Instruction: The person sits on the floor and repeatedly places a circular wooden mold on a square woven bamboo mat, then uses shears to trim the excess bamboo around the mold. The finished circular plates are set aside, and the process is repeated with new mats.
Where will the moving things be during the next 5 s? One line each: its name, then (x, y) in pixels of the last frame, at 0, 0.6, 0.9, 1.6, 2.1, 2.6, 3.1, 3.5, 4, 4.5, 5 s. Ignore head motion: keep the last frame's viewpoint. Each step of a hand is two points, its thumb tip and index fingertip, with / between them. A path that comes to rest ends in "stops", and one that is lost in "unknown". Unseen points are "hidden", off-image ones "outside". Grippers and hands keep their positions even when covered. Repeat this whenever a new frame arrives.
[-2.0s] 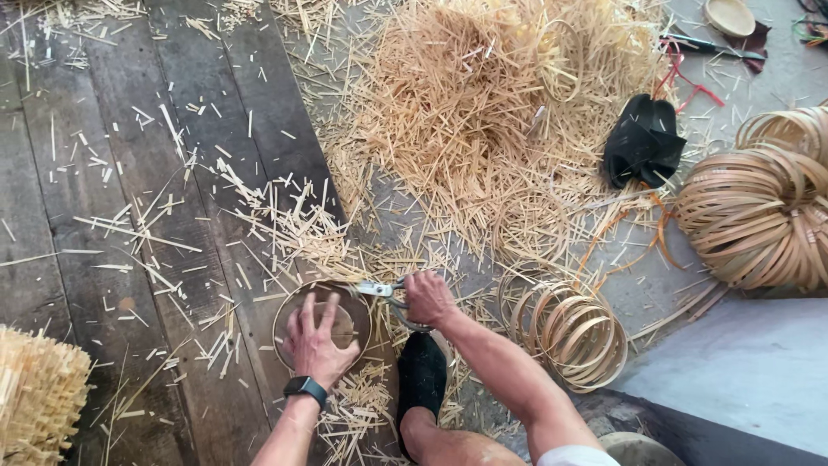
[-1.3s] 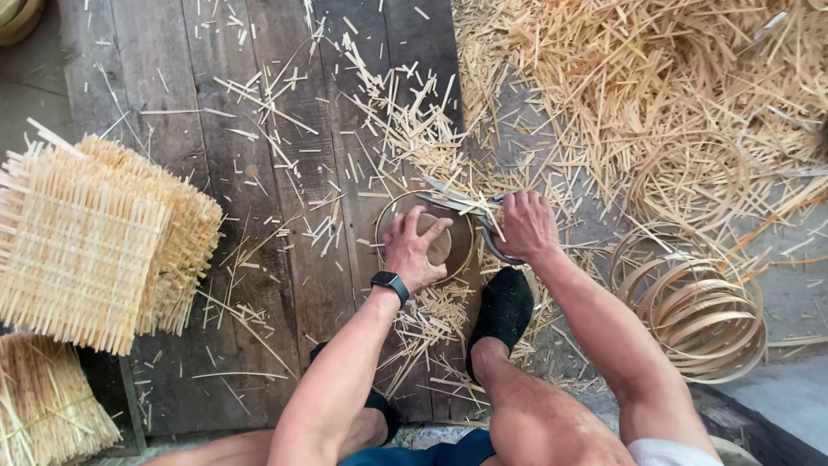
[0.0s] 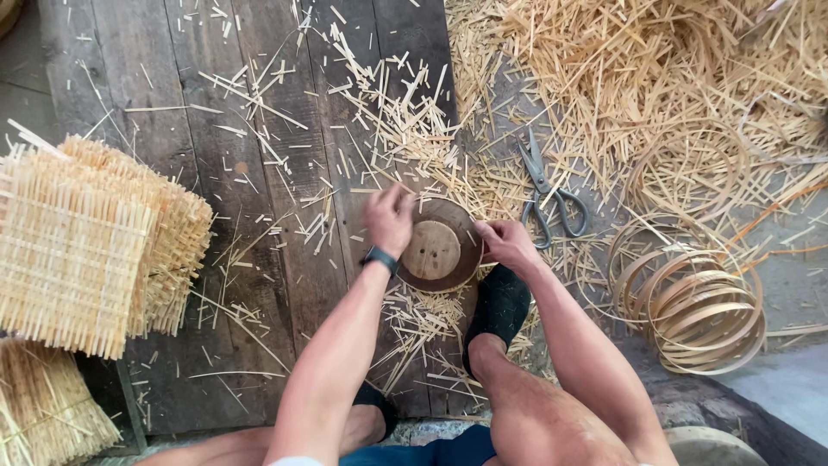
round wooden mold: (436, 246) (429, 243) (417, 223) (450, 241) (480, 246) (468, 243) (402, 240) (404, 235) hidden hidden hidden
round woven bamboo plate: (435, 243) (432, 241) (420, 222) (444, 226) (398, 230) outside hidden hidden hidden hidden hidden
woven bamboo mat: (67, 256) (67, 256) (67, 256) (67, 256) (67, 256) (67, 256) (67, 256) (52, 269) (394, 240) (414, 237) (391, 225)
thin bamboo ring: (692, 171) (692, 171) (692, 171) (692, 171) (692, 171) (692, 171) (692, 171) (692, 171) (692, 171) (676, 200) (661, 225)
left hand: (410, 195)/(398, 185) (389, 239)/(388, 234) (395, 256)/(397, 249) (413, 264)/(404, 244) (355, 232)/(355, 240) (358, 203)/(363, 201) (236, 238)/(197, 219) (75, 295)/(35, 274) (410, 303)/(421, 283) (367, 247)/(361, 240) (344, 237)/(333, 223)
right hand: (476, 224)/(475, 233) (474, 245)/(471, 246) (455, 245)/(457, 248) (444, 250)/(463, 229) (511, 256)/(492, 238) (494, 253)/(477, 235) (439, 257)/(433, 260) (455, 251)/(448, 256) (453, 238)/(455, 234) (467, 242)/(476, 235) (627, 195)/(651, 187)

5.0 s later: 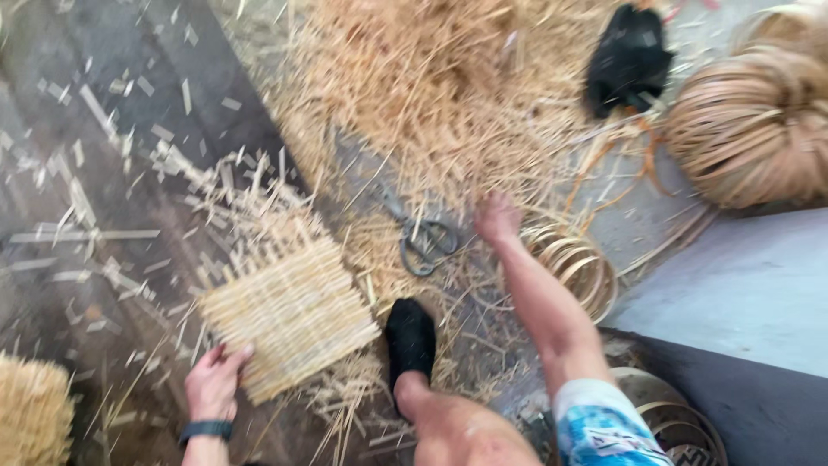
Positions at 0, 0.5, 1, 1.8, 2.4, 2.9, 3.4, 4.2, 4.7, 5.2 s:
woven bamboo mat: (290, 317) (285, 301) (302, 313) stops
thin bamboo ring: (507, 220) (511, 239) (490, 247) (375, 293) outside outside (245, 453) (282, 334) (302, 319) (296, 310)
left hand: (247, 350)/(233, 341) (245, 330)/(203, 331) (168, 335)/(120, 348) (232, 309)/(270, 278) (175, 395)/(202, 418) (187, 382)/(191, 420) (179, 362)/(203, 377) (261, 328)/(252, 328) (269, 325)/(262, 328) (255, 316)/(248, 317)
right hand: (478, 205)/(492, 192) (469, 210)/(471, 212) (465, 208)/(477, 197) (471, 253)/(453, 259) (331, 310)/(346, 342) (341, 307)/(357, 344) (344, 290)/(337, 311) (344, 283)/(347, 273) (353, 270)/(355, 268) (337, 270)/(341, 262)

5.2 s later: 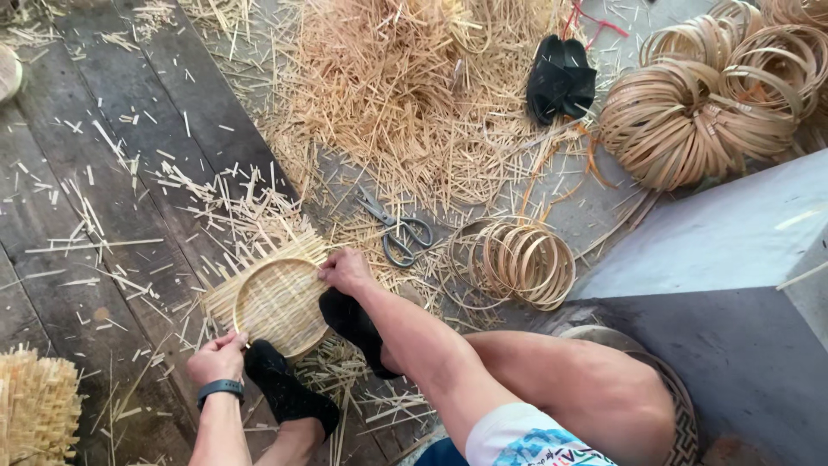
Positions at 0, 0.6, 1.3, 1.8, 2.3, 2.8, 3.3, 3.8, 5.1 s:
woven bamboo mat: (278, 303) (296, 287) (301, 284) (301, 283) (304, 292) (303, 294) (300, 304) (305, 306) (321, 331)
thin bamboo ring: (283, 307) (295, 295) (301, 292) (301, 291) (305, 297) (303, 299) (301, 307) (305, 309) hidden
left hand: (243, 333)/(236, 334) (271, 255)/(263, 244) (270, 249)/(269, 243) (267, 253)/(267, 246) (272, 256)/(270, 258) (270, 258)/(271, 253) (265, 268)/(269, 267) (258, 261)/(259, 262) (324, 368)/(331, 355)
right hand: (320, 276)/(323, 270) (315, 316)/(323, 310) (310, 324)/(317, 324) (316, 325)/(323, 341) (318, 333)/(323, 335) (326, 326)/(328, 332) (277, 260)/(281, 251) (274, 254)/(272, 242) (425, 265)/(427, 251)

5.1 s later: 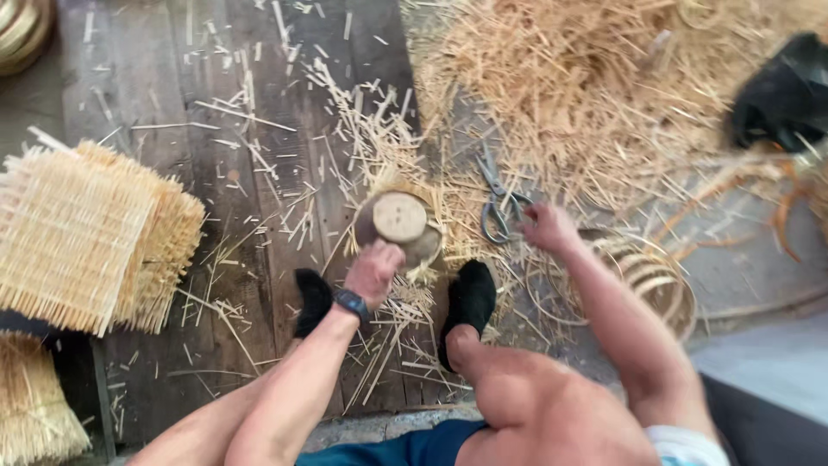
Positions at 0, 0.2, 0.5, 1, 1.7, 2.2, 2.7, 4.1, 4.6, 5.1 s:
metal shears: (498, 197) (509, 201) (502, 222) (460, 221) (460, 211) (464, 214) (457, 207) (458, 184) (457, 202) (459, 195)
round wooden mold: (397, 225) (401, 233) (394, 224) (399, 219) (401, 221) (393, 229) (393, 228) (408, 212) (400, 227) (394, 225)
woven bamboo mat: (399, 233) (399, 233) (392, 221) (397, 216) (399, 217) (391, 229) (392, 228) (406, 212) (398, 227) (393, 224)
left hand: (389, 265)/(400, 256) (394, 268)/(391, 242) (413, 246)/(404, 194) (426, 234)/(386, 191) (416, 245)/(399, 191) (421, 253)/(391, 196) (412, 260)/(408, 200) (408, 248)/(430, 195) (414, 258)/(416, 205) (418, 252)/(402, 197)
right hand: (518, 222)/(527, 210) (509, 235)/(531, 214) (494, 236)/(509, 237) (464, 241)/(490, 225) (471, 225)/(486, 217) (484, 217)/(495, 213) (471, 221)/(489, 205) (479, 203)/(487, 190) (475, 218)/(487, 208) (473, 211)/(494, 203)

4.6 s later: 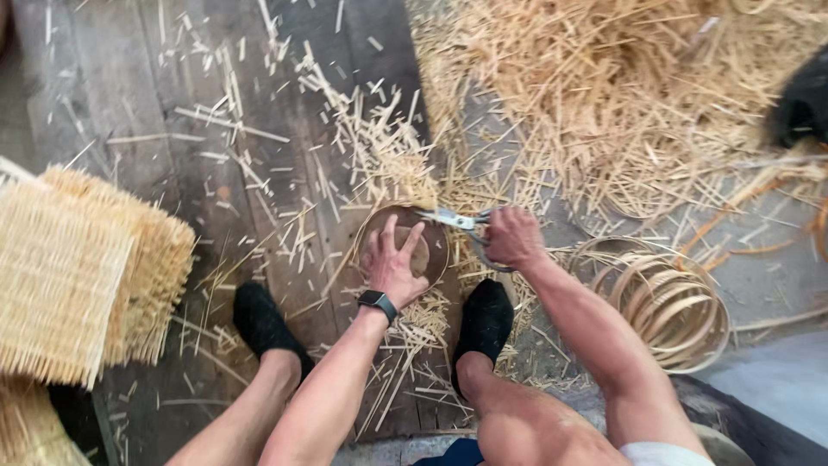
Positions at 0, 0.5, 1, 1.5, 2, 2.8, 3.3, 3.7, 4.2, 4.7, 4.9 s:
metal shears: (466, 224) (474, 217) (476, 213) (519, 201) (522, 182) stops
round wooden mold: (404, 250) (398, 248) (392, 250) (406, 256) (410, 265) (403, 237) (398, 224) (432, 230) (431, 229) (460, 251) (451, 271)
woven bamboo mat: (402, 250) (404, 246) (402, 250) (404, 256) (403, 263) (395, 235) (389, 220) (397, 212) (393, 205) (358, 208) (371, 228)
left hand: (421, 282)/(421, 226) (425, 276)/(405, 218) (418, 274)/(399, 220) (396, 219)/(379, 202) (411, 213)/(402, 210) (362, 228)/(357, 229) (393, 262)/(391, 262) (408, 261)/(391, 228) (404, 214)/(398, 196) (330, 234)/(336, 230) (342, 261)/(346, 263)
right hand: (485, 233)/(497, 221) (483, 226)/(505, 216) (481, 226)/(502, 214) (514, 226)/(548, 212) (444, 235)/(449, 237) (448, 232)/(447, 237) (436, 251)/(435, 255) (428, 248)/(450, 211) (427, 251)/(445, 221) (484, 267)/(471, 253) (476, 278)/(455, 274)

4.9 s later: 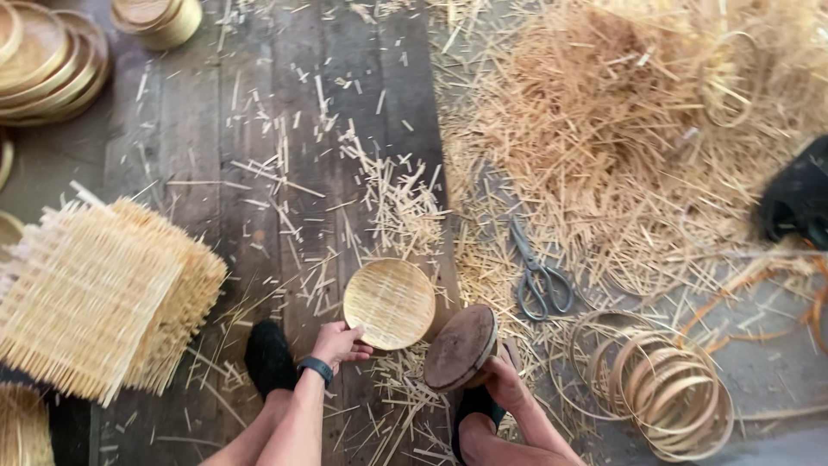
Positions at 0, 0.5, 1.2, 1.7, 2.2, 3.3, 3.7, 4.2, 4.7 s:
round wooden mold: (462, 348) (461, 354) (400, 304) (400, 296) hidden hidden hidden hidden hidden
woven bamboo mat: (389, 304) (289, 93) (269, 16) stops
woven bamboo mat: (84, 304) (84, 304) (84, 304) (86, 309) (402, 308) (421, 308) stops
thin bamboo ring: hidden hidden hidden hidden hidden (681, 406) (690, 309) (515, 370) (482, 405)
left hand: (361, 328)/(364, 331) (356, 247)/(355, 243) (215, 286)/(193, 264) (74, 316)/(67, 299) (414, 372)/(424, 338) (325, 272)/(313, 268) (365, 264)/(354, 250) (429, 303)/(442, 296) (413, 296)/(423, 324)
right hand: (485, 357)/(465, 352) (486, 362)/(473, 347) (432, 324)/(431, 332) (454, 317)/(445, 324) (443, 309)/(443, 301) (630, 403)/(665, 392) (683, 355)/(685, 344) (542, 326)/(538, 304) (455, 333)/(446, 321)

